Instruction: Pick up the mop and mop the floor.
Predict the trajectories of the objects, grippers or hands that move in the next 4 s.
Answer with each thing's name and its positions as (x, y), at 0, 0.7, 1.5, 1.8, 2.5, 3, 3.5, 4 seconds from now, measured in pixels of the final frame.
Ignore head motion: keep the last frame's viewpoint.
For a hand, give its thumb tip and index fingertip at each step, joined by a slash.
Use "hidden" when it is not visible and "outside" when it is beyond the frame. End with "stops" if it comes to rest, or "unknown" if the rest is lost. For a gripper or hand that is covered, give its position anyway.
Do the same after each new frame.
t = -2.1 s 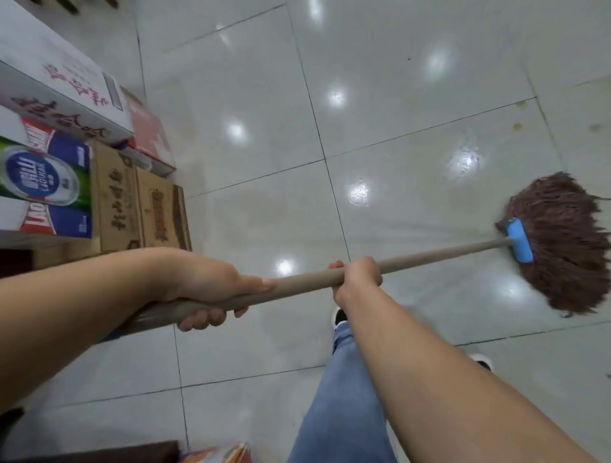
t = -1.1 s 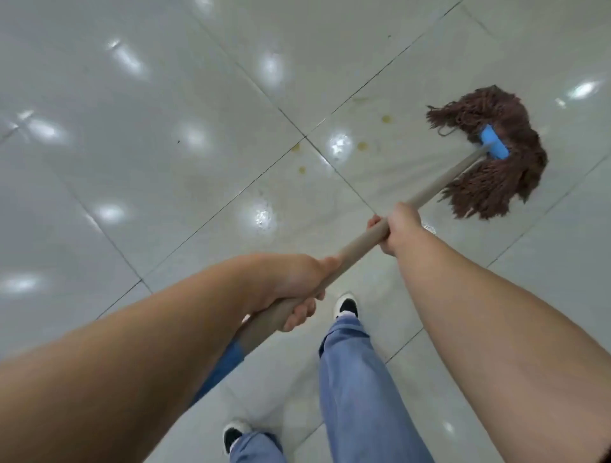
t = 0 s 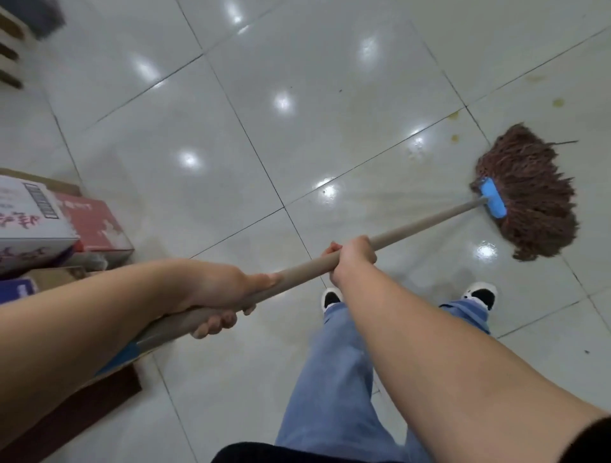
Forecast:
brown string mop with blue-grip handle: (401, 233) outside outside outside outside outside outside outside
left hand: (282, 277)/(241, 312) (532, 164)/(500, 189) outside outside outside outside outside outside
right hand: (358, 238)/(348, 241) (545, 154)/(527, 161) outside outside outside outside outside outside

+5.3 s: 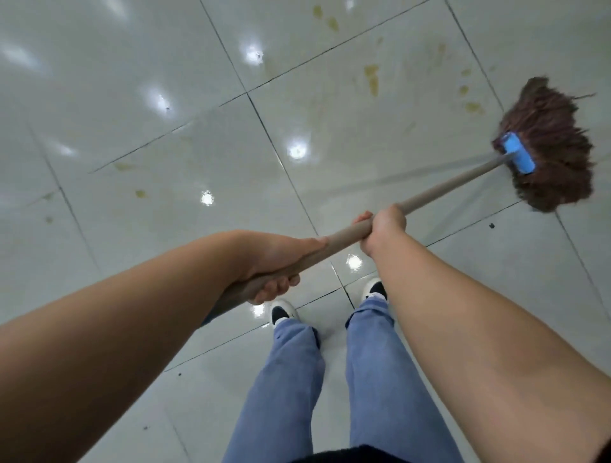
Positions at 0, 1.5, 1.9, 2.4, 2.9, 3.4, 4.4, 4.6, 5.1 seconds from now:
brown string mop with blue-grip handle: (424, 199) outside outside (392, 86) (339, 95) outside (187, 97) (88, 130) (193, 92)
left hand: (330, 240)/(291, 281) outside outside (279, 117)/(224, 149) (218, 136)/(164, 175) (466, 2)/(438, 28) (70, 126)/(17, 157) outside (52, 137)/outside
right hand: (386, 203)/(372, 207) outside outside (347, 110)/(331, 117) (303, 120)/(284, 135) (492, 21)/(478, 29) (195, 114)/(182, 120) (89, 146)/(77, 156) (185, 118)/(170, 130)

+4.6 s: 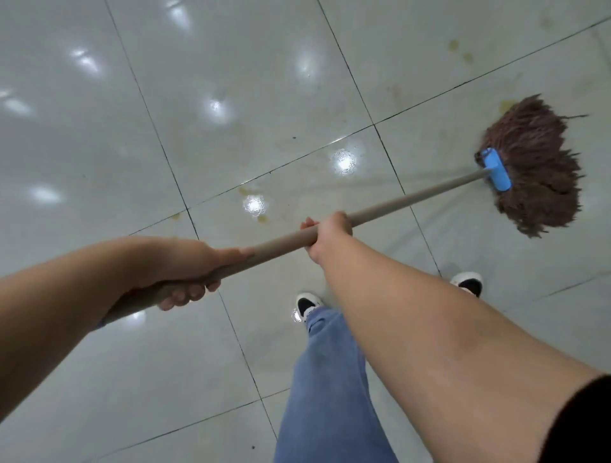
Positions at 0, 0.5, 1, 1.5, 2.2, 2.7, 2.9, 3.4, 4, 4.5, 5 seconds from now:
brown string mop with blue-grip handle: (382, 209) (482, 173) outside (408, 217) (139, 298) (308, 226) (354, 217) (197, 251) outside outside (116, 247)
left hand: (257, 254)/(206, 286) (376, 224)/(337, 253) (587, 189)/(572, 219) (323, 262)/(293, 292) outside (210, 267)/(175, 298) (271, 260)/(242, 286) (119, 281)/(83, 308) outside outside (49, 287)/(16, 316)
right hand: (333, 209)/(318, 217) (423, 184)/(405, 193) (590, 156)/(591, 159) (384, 214)/(374, 224) (136, 289)/(110, 304) (298, 227)/(281, 236) (343, 220)/(331, 226) (220, 243)/(206, 247) outside (11, 280)/outside (167, 235)/(155, 248)

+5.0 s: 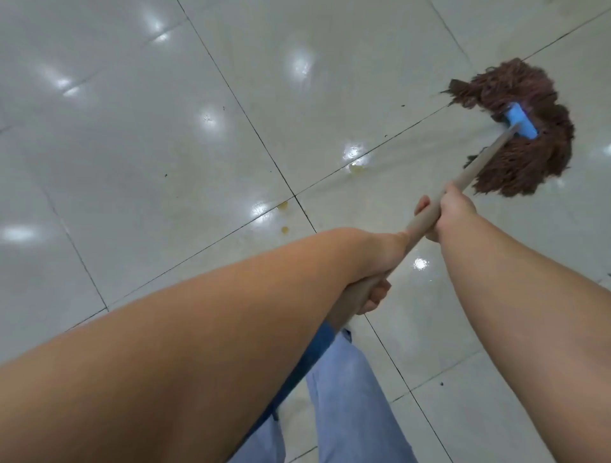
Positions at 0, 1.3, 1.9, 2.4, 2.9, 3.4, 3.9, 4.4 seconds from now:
brown string mop with blue-grip handle: (466, 178) outside outside outside outside outside outside (229, 393)
left hand: (417, 233)/(386, 276) outside outside outside outside outside outside (256, 359)/(271, 387)
right hand: (440, 180)/(434, 195) outside outside outside outside outside outside outside

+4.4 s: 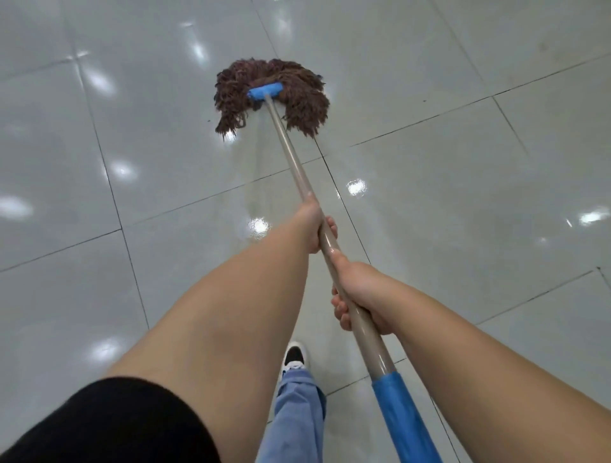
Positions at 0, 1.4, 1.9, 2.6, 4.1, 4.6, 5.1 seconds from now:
brown string mop with blue-grip handle: (302, 181) (372, 334) (206, 99) outside outside outside outside
left hand: (315, 188)/(325, 213) (377, 325)/(402, 355) (181, 100)/(225, 144) outside outside outside outside
right hand: (324, 242)/(332, 289) (443, 434)/outside (214, 130)/(208, 159) outside outside outside outside

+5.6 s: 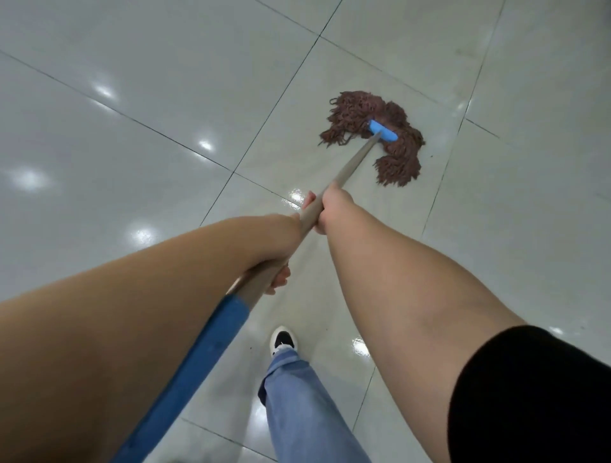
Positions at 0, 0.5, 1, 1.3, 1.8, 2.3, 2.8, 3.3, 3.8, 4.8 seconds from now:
brown string mop with blue-grip handle: (344, 175) (110, 422) outside (136, 400) (375, 107) outside outside outside outside outside
left hand: (306, 210)/(283, 259) outside outside outside (339, 147)/(334, 192) outside outside outside outside outside
right hand: (323, 183)/(315, 192) (114, 406)/(77, 432) outside (154, 375)/(100, 418) (345, 131)/(332, 145) outside outside outside outside outside/(505, 3)

